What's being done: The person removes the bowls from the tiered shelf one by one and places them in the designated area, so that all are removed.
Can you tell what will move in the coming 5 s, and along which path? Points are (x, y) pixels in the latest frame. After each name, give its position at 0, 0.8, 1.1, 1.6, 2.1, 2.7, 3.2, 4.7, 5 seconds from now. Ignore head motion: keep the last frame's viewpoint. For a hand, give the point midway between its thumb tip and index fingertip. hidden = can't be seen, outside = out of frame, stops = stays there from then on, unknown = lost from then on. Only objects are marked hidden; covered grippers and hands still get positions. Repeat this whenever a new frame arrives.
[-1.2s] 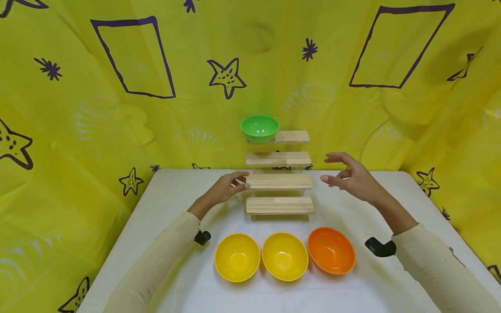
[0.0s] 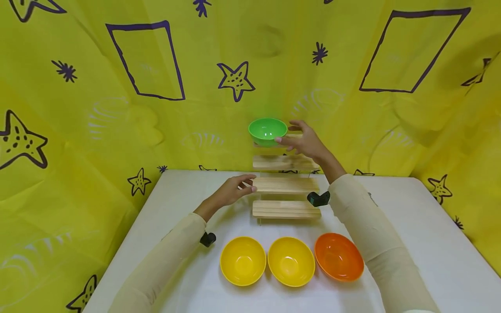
green plastic bowl: (268, 131) (267, 131) (268, 131) (268, 133) (274, 135) (285, 142) (299, 152) (342, 190) (348, 198)
right hand: (287, 129) (277, 129) (277, 129) (277, 132) (284, 133) (296, 141) (311, 152) (353, 191) (360, 198)

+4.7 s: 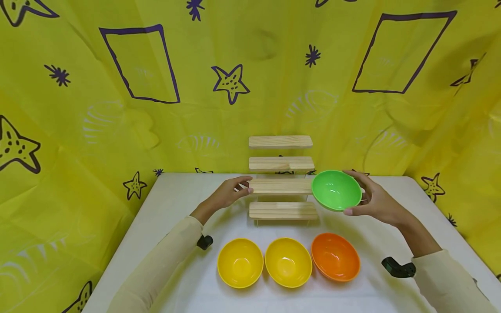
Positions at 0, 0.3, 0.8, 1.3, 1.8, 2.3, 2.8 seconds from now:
green plastic bowl: (337, 190) (343, 197) (358, 209) (374, 227) (381, 241) (379, 249) (380, 250)
right hand: (347, 191) (354, 197) (369, 211) (387, 228) (392, 242) (391, 248) (391, 249)

